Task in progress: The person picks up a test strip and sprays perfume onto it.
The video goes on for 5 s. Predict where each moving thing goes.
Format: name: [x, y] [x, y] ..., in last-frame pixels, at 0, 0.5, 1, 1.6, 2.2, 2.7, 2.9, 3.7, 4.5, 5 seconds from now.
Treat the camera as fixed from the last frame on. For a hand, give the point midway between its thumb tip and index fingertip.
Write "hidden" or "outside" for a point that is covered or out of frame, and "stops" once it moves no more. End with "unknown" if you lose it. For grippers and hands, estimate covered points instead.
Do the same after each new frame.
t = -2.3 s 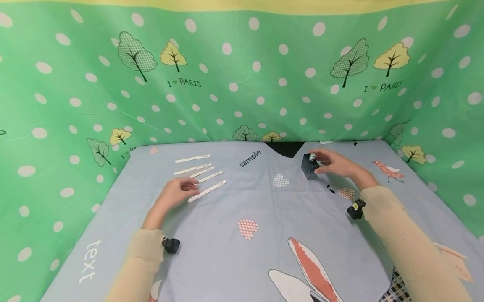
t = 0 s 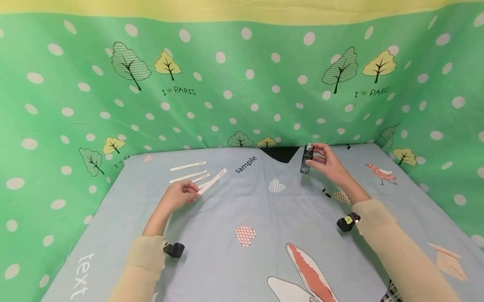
dark glass perfume bottle: [307, 159] [305, 153] [300, 152] [289, 156] [275, 161] [274, 162] [274, 159] [277, 157] [280, 156] [283, 154]
white paper test strip: [211, 182] [213, 174] [216, 166] [229, 158] [235, 154] [240, 153] [240, 153] [233, 155] [228, 158] [221, 161]
left hand: [194, 195] [197, 185] [200, 178] [211, 169] [218, 164] [221, 164] [222, 164] [215, 166] [210, 168] [204, 172]
right hand: [308, 152] [308, 142] [300, 145] [283, 151] [266, 157] [264, 157] [265, 155] [269, 152] [273, 151] [276, 148]

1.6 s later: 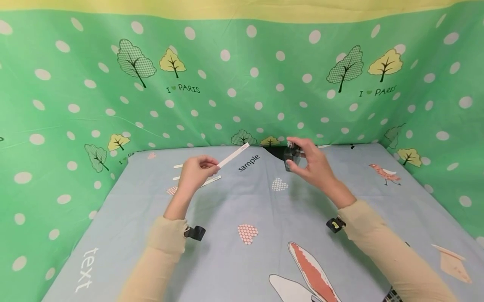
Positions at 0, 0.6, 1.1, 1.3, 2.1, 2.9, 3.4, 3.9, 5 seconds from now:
dark glass perfume bottle: [293, 155] [278, 159] [277, 160] [277, 158] [281, 155] [284, 154] [286, 153] [289, 150] [292, 151]
white paper test strip: [232, 156] [239, 152] [243, 151] [243, 151] [236, 154] [232, 156] [224, 159] [217, 161] [195, 164]
left hand: [215, 167] [221, 162] [225, 162] [225, 162] [219, 164] [214, 166] [207, 170] [199, 172] [176, 177]
right hand: [286, 150] [270, 156] [267, 156] [268, 153] [273, 151] [276, 150] [280, 147] [287, 143] [289, 143]

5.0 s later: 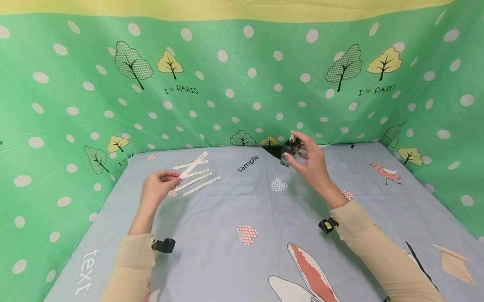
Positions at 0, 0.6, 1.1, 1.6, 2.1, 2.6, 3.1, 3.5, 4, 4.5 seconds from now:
white paper test strip: [193, 165] [177, 167] [164, 176] [157, 187] [154, 190] stops
left hand: [174, 178] [159, 181] [148, 188] [140, 199] [135, 203] [132, 201] [146, 191] [165, 188] [176, 188] [180, 191]

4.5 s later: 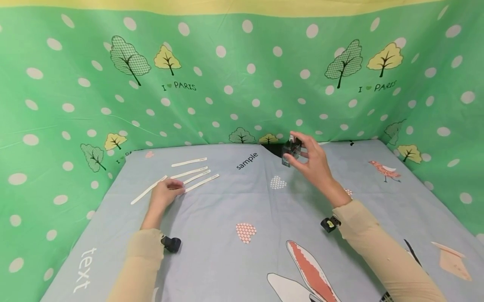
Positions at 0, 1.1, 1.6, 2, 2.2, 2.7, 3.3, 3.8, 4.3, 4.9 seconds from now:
dark glass perfume bottle: [291, 151] [287, 154] [282, 157] [278, 159] [273, 159] [273, 159] stops
white paper test strip: [201, 184] [209, 166] [224, 155] [232, 152] [235, 152] [239, 151] [234, 150] [228, 151] [223, 151] [218, 152]
left hand: [179, 189] [189, 176] [201, 165] [209, 162] [213, 162] [216, 160] [211, 161] [207, 161] [202, 161] [196, 163]
right hand: [287, 145] [282, 148] [277, 152] [271, 154] [266, 155] [265, 153] [268, 150] stops

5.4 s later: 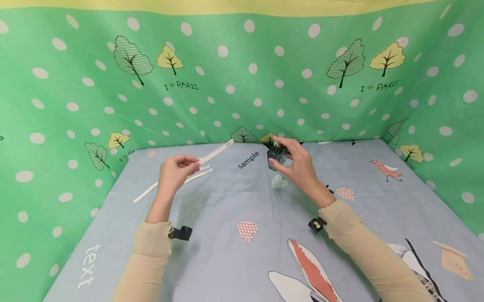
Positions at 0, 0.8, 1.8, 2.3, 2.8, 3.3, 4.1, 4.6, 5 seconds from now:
white paper test strip: [216, 153] [208, 155] [196, 162] [182, 167] [167, 177] [159, 188] [155, 194] [143, 204] [143, 204]
left hand: [194, 163] [188, 166] [176, 173] [163, 179] [149, 188] [142, 202] [130, 205] [145, 189] [157, 182]

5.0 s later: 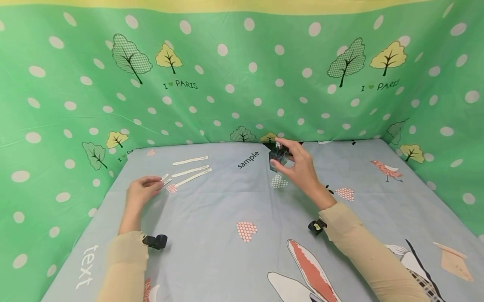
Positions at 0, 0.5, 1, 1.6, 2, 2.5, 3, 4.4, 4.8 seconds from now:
white paper test strip: [194, 178] [194, 178] [194, 178] [194, 178] [194, 178] [195, 176] [200, 167] [230, 156] [235, 155]
left hand: [157, 182] [169, 184] [171, 188] [172, 188] [172, 190] [174, 187] [180, 179] [207, 169] [212, 169]
right hand: [272, 151] [272, 152] [271, 153] [272, 152] [273, 152] [273, 152] [272, 151] [265, 155] [262, 156]

